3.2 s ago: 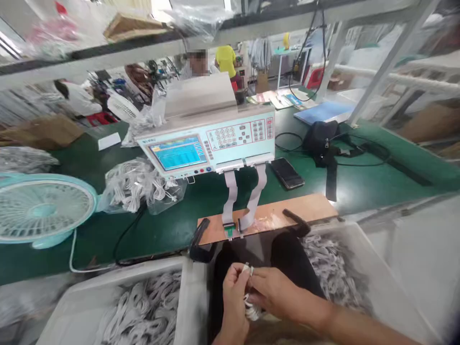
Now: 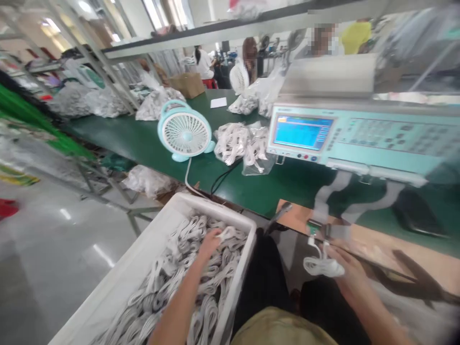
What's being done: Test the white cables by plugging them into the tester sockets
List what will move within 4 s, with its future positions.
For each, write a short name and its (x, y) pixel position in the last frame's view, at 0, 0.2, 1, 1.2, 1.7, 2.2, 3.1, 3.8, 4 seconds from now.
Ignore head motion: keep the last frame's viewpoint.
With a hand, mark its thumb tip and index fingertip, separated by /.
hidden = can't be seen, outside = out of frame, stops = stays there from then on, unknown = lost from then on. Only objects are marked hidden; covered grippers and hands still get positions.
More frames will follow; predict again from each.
coiled white cable: (323, 265) (324, 264) (333, 282) (381, 320) hidden hidden hidden hidden hidden
coiled white cable: (227, 235) (238, 241) (314, 280) (331, 301) (354, 314) (334, 317) (326, 263) stops
right hand: (325, 248)/(321, 246) (329, 247)/(321, 248) (337, 260)/(335, 270) (378, 296)/(379, 308) (362, 315)/(352, 313) (344, 307)/(340, 307) (333, 249)/(324, 255) (336, 245)/(328, 255) (336, 245)/(328, 256)

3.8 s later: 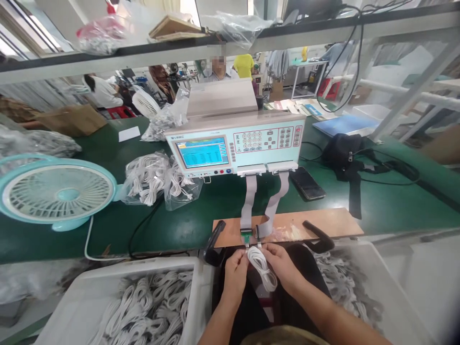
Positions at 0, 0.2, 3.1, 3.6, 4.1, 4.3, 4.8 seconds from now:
coiled white cable: (262, 267) (260, 268) (258, 271) (298, 284) hidden hidden hidden
coiled white cable: hidden hidden (250, 293) (258, 296) (279, 295) (287, 279) (287, 279)
coiled white cable: hidden hidden (234, 300) (243, 300) (251, 300) (255, 301) (240, 325)
left hand: (249, 252)/(254, 258) (248, 252)/(253, 258) (249, 249)/(254, 259) (256, 269)/(255, 282) (279, 279)/(281, 272) (260, 281)/(261, 274) (276, 316)/(282, 304)
right hand: (258, 247)/(260, 258) (258, 247)/(260, 259) (258, 250)/(259, 259) (296, 273)/(303, 279) (282, 300)/(271, 287) (285, 275)/(276, 277) (287, 265)/(282, 270)

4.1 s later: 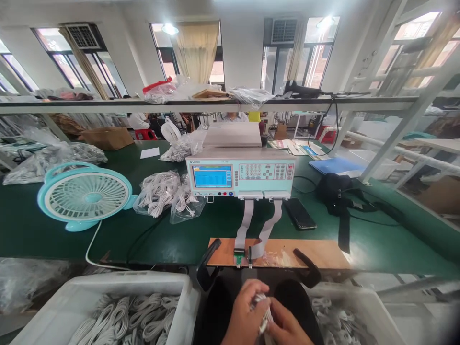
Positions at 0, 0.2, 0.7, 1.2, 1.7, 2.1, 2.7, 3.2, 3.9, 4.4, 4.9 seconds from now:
coiled white cable: (263, 314) (272, 301) (273, 300) (268, 318) (258, 322) (258, 313) (246, 295) stops
coiled white cable: (236, 320) (239, 321) outside (216, 335) (219, 332) (222, 329) (225, 326) (225, 321) (226, 314) (233, 312) (233, 317)
left hand: (265, 298)/(267, 292) (246, 299)/(249, 294) (259, 343)/(266, 329) (255, 328)/(262, 324) (253, 303)/(256, 294) (255, 295)/(252, 301) (243, 278)/(245, 288) (241, 276)/(238, 291) (239, 270)/(240, 285) (240, 270)/(243, 279) (241, 269)/(241, 283)
right hand: (265, 317)/(257, 306) (270, 295)/(262, 299) (273, 285)/(268, 291) (268, 299)/(261, 294) (255, 306)/(257, 308) (255, 291)/(256, 297) (249, 271)/(253, 280) (249, 270)/(252, 280) (247, 267)/(248, 276) (247, 267)/(245, 272) (248, 266)/(244, 273)

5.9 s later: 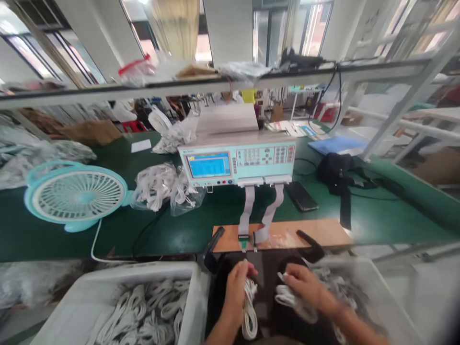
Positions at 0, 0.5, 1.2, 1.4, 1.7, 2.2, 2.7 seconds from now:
coiled white cable: (249, 309) (274, 307) (255, 324) (254, 313) (258, 282) (256, 279) (256, 275)
left hand: (247, 262)/(252, 273) (266, 272)/(264, 279) (259, 282)/(258, 293) (253, 274)/(253, 281) (254, 265)/(252, 265) (254, 263)/(253, 262) (247, 257)/(252, 265)
right hand: (286, 279)/(295, 287) (270, 293)/(271, 294) (257, 317)/(252, 310) (256, 297)/(253, 299) (257, 261)/(260, 269) (256, 257)/(260, 266) (255, 254)/(258, 262)

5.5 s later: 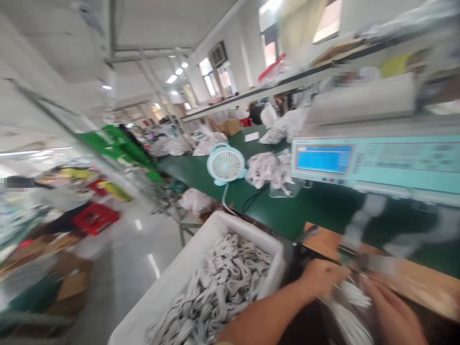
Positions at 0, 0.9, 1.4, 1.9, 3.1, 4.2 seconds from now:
coiled white cable: (346, 309) outside outside (355, 309) (351, 291) (352, 292)
coiled white cable: (352, 327) outside outside (354, 336) (351, 323) (347, 307)
left hand: (344, 270)/(342, 280) (384, 317)/(388, 326) (369, 336)/(365, 339) (357, 287)/(353, 289) (344, 270)/(340, 282) (354, 267)/(344, 278)
right hand: (357, 274)/(355, 278) outside/(389, 342) (373, 343)/(369, 336) (367, 291)/(364, 298) (363, 273)/(363, 288) (362, 275)/(351, 279)

